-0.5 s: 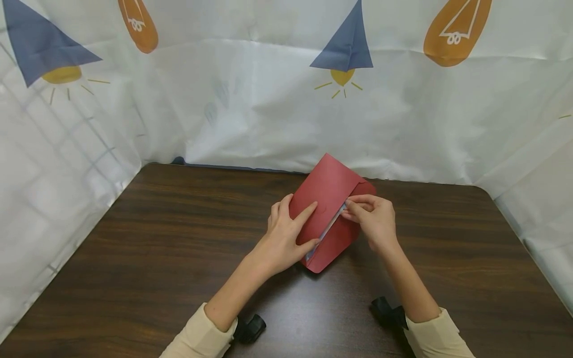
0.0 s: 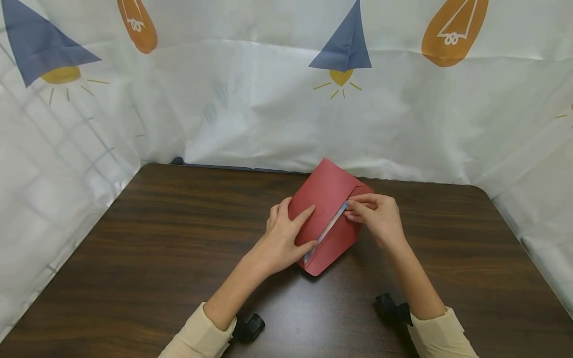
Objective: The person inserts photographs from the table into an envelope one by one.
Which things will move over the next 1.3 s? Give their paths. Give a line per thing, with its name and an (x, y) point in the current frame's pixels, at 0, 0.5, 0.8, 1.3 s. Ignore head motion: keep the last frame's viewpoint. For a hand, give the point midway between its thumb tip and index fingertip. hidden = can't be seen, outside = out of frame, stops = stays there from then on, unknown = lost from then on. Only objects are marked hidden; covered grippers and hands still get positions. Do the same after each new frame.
red envelope: (329, 216) (325, 227) (326, 237) hidden
blue and white photograph: (327, 231) (327, 239) (328, 248) hidden
left hand: (307, 228) (307, 237) (307, 245) unknown

